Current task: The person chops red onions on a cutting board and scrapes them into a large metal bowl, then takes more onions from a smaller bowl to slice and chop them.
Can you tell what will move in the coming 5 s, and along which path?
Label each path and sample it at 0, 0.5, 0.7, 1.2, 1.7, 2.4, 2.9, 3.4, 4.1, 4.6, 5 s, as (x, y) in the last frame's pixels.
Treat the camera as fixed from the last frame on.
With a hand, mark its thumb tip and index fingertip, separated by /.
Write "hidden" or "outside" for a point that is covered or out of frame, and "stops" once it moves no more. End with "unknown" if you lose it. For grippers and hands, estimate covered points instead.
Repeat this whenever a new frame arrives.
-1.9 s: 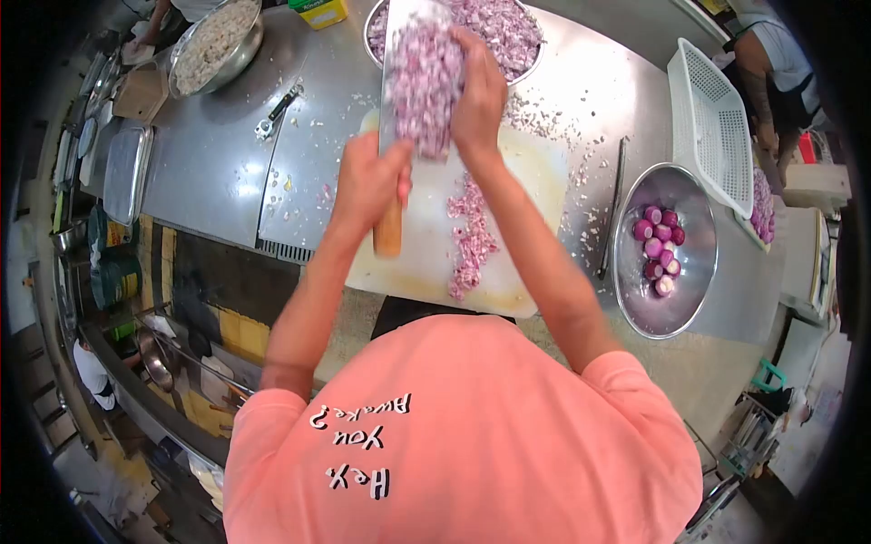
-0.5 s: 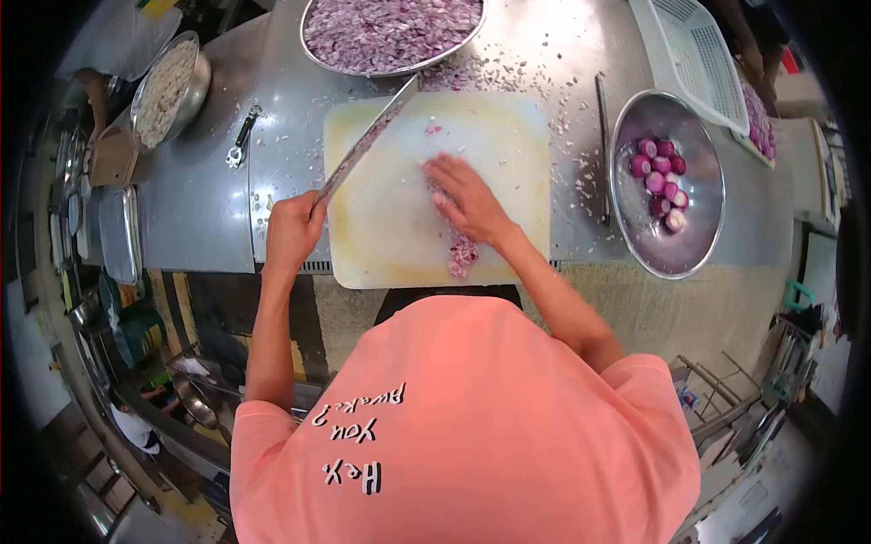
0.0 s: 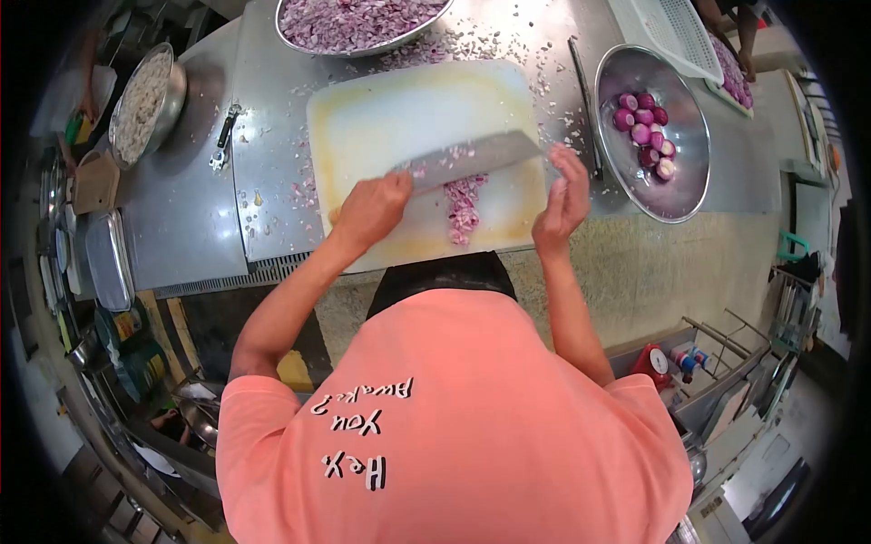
cleaver with wooden handle: (452, 162) (361, 144) (430, 178) (359, 196) (411, 101) (278, 100) (282, 33) (227, 44) (292, 12) (398, 158) (398, 163)
small pile of chopped red onion: (463, 207) (419, 204) (438, 210) (435, 189) (392, 81) hidden hidden hidden hidden hidden hidden
peeled red onion, later a half: hidden hidden hidden hidden hidden hidden hidden hidden hidden (628, 117) (611, 111)
left hand: (398, 187)/(397, 188) (339, 186)/(336, 192) (384, 224)/(379, 224) (365, 242)/(360, 260) (394, 166)/(420, 194) (283, 176)/(282, 193) (231, 58)/(229, 62) (174, 97)/(172, 94) (277, 50)/(275, 61) (373, 193)/(365, 209) (376, 205)/(373, 218)
right hand: (556, 176)/(550, 152) (432, 213)/(432, 176) (446, 216)/(472, 176) (435, 205)/(462, 163) (384, 136)/(408, 76) outside (264, 40)/(245, 3) outside outside (632, 107)/(640, 95) (605, 115)/(616, 104)

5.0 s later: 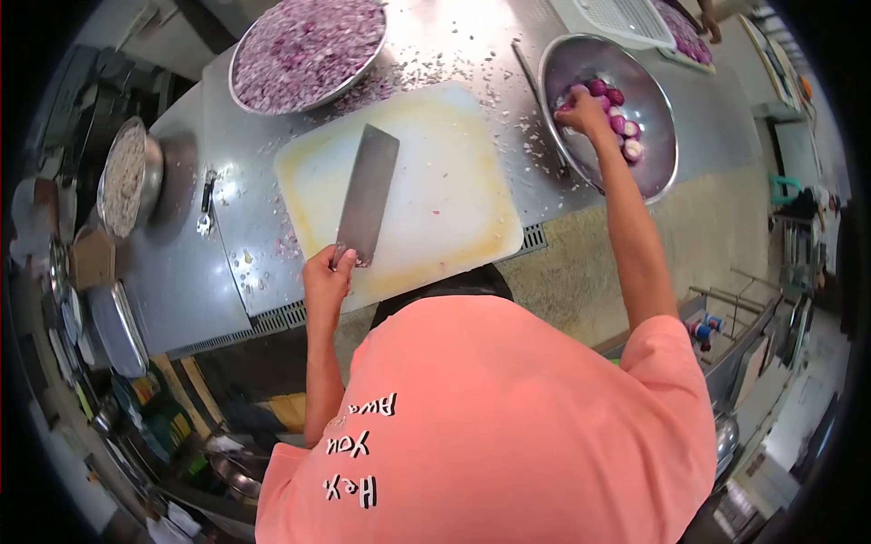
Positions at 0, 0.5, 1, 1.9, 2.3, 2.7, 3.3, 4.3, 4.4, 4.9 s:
cleaver with wooden handle: (365, 204) (370, 206) (401, 202) (397, 178) (410, 161) (418, 157) (421, 165) (333, 221) (333, 221) (377, 194)
peeled red onion, later a half: (566, 105) (417, 178) (417, 182) (406, 216) (409, 216) (412, 215) (409, 212) (450, 96) stops
red onion half: hidden hidden hidden (369, 170) (369, 170) (369, 170) (369, 170) (369, 181) (379, 189) (395, 229)
left hand: (352, 248)/(351, 260) (361, 256)/(355, 249) (384, 264)/(376, 255) (388, 258)/(377, 240) (401, 235)/(393, 218) (407, 226)/(402, 213) (410, 239)/(402, 225) (352, 291)/(336, 276) (353, 293)/(336, 277) (385, 265)/(372, 245)
right hand: (561, 111)/(569, 97) (418, 182)/(412, 160) (431, 171)/(425, 168) (420, 208)/(410, 207) (420, 210)/(415, 208) (422, 208)/(420, 207) (428, 212)/(424, 208) (367, 181)/(364, 167) (379, 194)/(376, 185) (403, 222)/(396, 219)

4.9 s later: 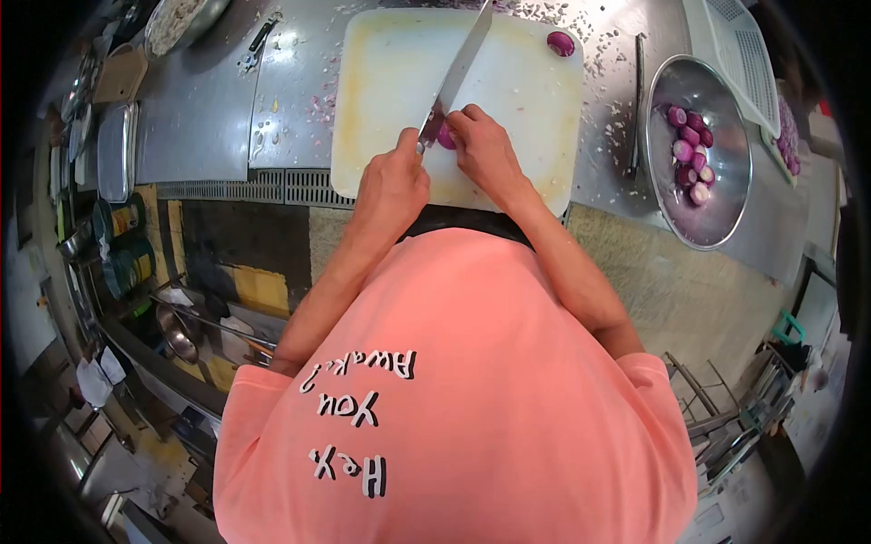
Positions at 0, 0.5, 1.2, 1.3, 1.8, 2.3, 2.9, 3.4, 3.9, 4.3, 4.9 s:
cleaver with wooden handle: (448, 88) (468, 78) (468, 77) (426, 69) (397, 85) (405, 77) (416, 80) (443, 118) (435, 87) (463, 80) (474, 82)
red onion half: (446, 135) (450, 137) (449, 134) (449, 133) (539, 62) stops
peeled red onion, later a half: hidden hidden hidden hidden (697, 155) (687, 139) (466, 96) (463, 97) (452, 121) (444, 129) (453, 130)
left hand: (420, 163)/(416, 136) (433, 150)/(431, 133) (436, 142)/(432, 112) (407, 155)/(400, 124) (376, 168)/(369, 144) (383, 161)/(377, 135) (385, 156)/(382, 130) (391, 200)/(393, 169) (396, 156)/(396, 137) (421, 151)/(420, 131) (430, 156)/(428, 133)
right hand: (458, 132)/(452, 125) (463, 134)/(459, 132) (467, 132)/(464, 126) (459, 130)/(461, 122) (619, 67)/(625, 47) (679, 152)/(677, 145) (466, 106)/(471, 75) (484, 96)/(477, 89) (458, 115)/(452, 104) (458, 127)/(450, 119) (463, 129)/(461, 125)

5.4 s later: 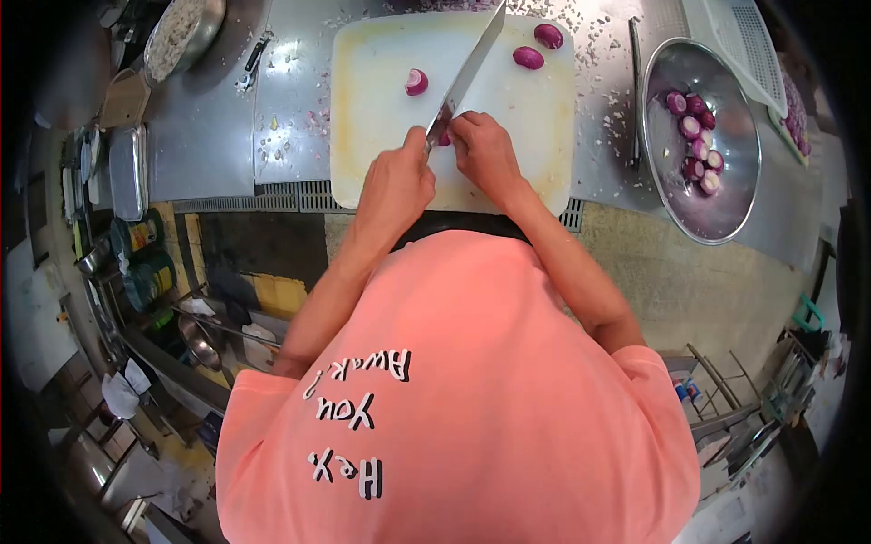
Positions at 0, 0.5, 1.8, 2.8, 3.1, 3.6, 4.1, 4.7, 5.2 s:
cleaver with wooden handle: (457, 88) (381, 85) (432, 99) (458, 90) (462, 91) (396, 82) (397, 84) (398, 82) (427, 119)
peeled red onion, later a half: (444, 136) (425, 146) (538, 87) stops
red onion half: (415, 82) (415, 82) (436, 143) (442, 143) (441, 137) (440, 138) (533, 111) stops
peeled red onion, later a half: hidden hidden hidden hidden hidden (695, 129) (696, 125) (513, 78) (453, 98)
left hand: (423, 165)/(420, 140) (366, 180)/(358, 156) (406, 181)/(398, 152) (432, 166)/(429, 148) (435, 172)/(432, 157) (383, 165)/(373, 144) (382, 169)/(374, 146) (383, 164)/(377, 144) (387, 205)/(383, 176)
right hand: (458, 132)/(455, 131) (430, 143)/(426, 134) (446, 137)/(443, 132) (458, 142)/(452, 137) (462, 143)/(456, 137) (438, 143)/(441, 129) (696, 114)/(702, 101) (499, 91)/(507, 57) (469, 95)/(465, 91)

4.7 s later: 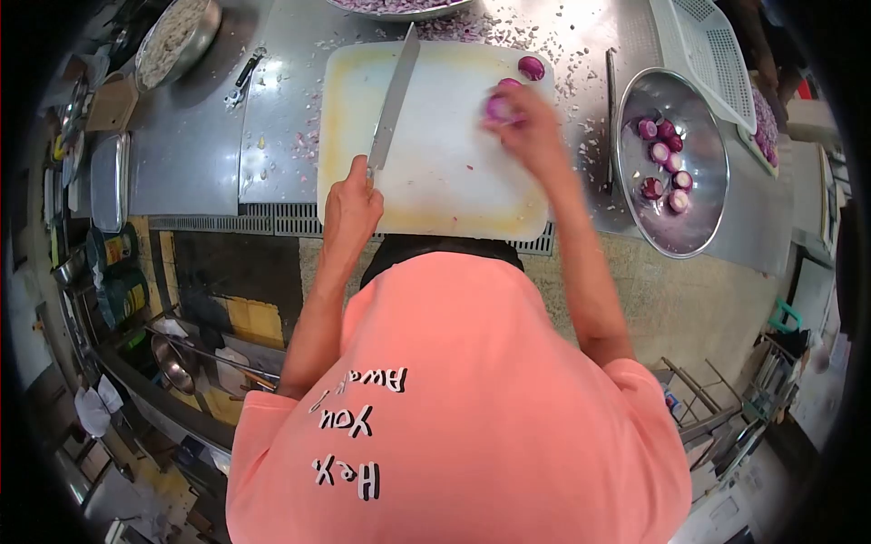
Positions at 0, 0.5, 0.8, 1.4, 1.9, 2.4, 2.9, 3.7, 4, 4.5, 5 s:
cleaver with wooden handle: (391, 109) (419, 146) (448, 110) (434, 118) (447, 110) (459, 107) (391, 113) (420, 127) (443, 103) (451, 113) (441, 103)
peeled red onion, later a half: (501, 109) (442, 126) (444, 124) (424, 161) (426, 161) (432, 161) (480, 165) (512, 165) stops
red onion half: hidden hidden hidden (427, 119) (427, 119) (427, 119) (427, 119) (425, 159) stops
left hand: (372, 188)/(366, 168) (378, 228)/(375, 200) (407, 180)/(407, 164) (397, 197)/(392, 176) (411, 181)/(408, 160) (423, 174)/(420, 151) (367, 191)/(362, 170) (386, 202)/(383, 180) (412, 169)/(408, 148) (419, 181)/(412, 167) (410, 177)/(403, 147)
right hand: (486, 121)/(495, 89) (456, 124)/(452, 119) (458, 126)/(454, 118) (436, 158)/(431, 154) (439, 158)/(436, 157) (444, 161)/(441, 158) (478, 175)/(468, 165) (436, 158)/(430, 151) (437, 157)/(433, 153) stops

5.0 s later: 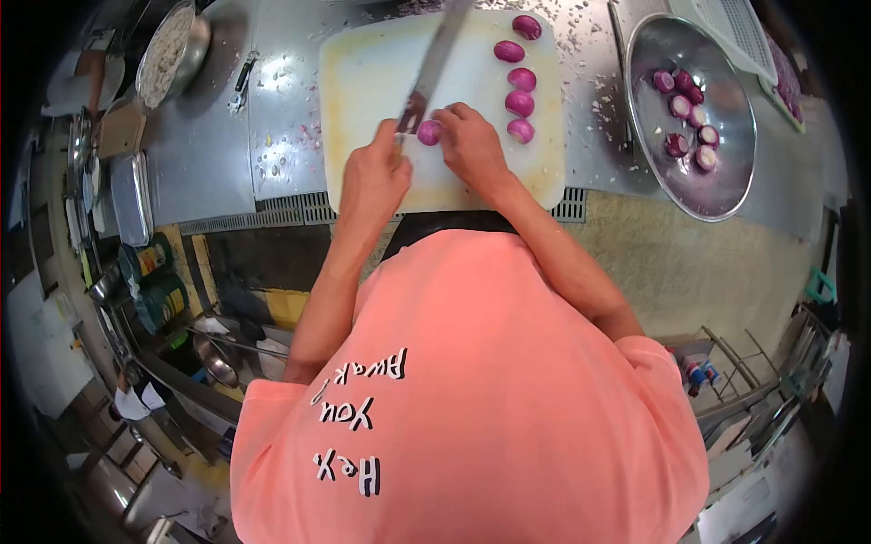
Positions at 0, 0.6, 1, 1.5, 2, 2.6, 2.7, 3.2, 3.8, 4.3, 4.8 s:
cleaver with wooden handle: (429, 75) (400, 80) (399, 79) (395, 97) (442, 94) (417, 100) (427, 95) (430, 97) (443, 94) (387, 94) (374, 102)
red onion half: (429, 132) (525, 155) stops
dark red onion, later a half: (675, 146) (686, 132) (692, 125) (450, 98) (449, 98) (427, 144) (427, 145) (429, 144) (432, 144) (431, 139) (481, 34)
left hand: (408, 154)/(397, 126) (382, 164)/(375, 140) (376, 161)/(372, 139) (377, 180)/(368, 157) (409, 178)/(403, 160) (391, 179)/(386, 164) (403, 173)/(396, 156) (409, 174)/(400, 153) (417, 168)/(410, 149) (370, 184)/(360, 165) (367, 183)/(357, 163)
right hand: (439, 129)/(438, 126) (639, 113)/(644, 100) (675, 126)/(688, 110) (450, 112)/(446, 78) (464, 94)/(458, 90) (438, 144)/(430, 136) (438, 141)/(429, 135) (442, 139)/(437, 135) (449, 141)/(445, 138) (431, 138)/(438, 128) (480, 37)/(470, 25)

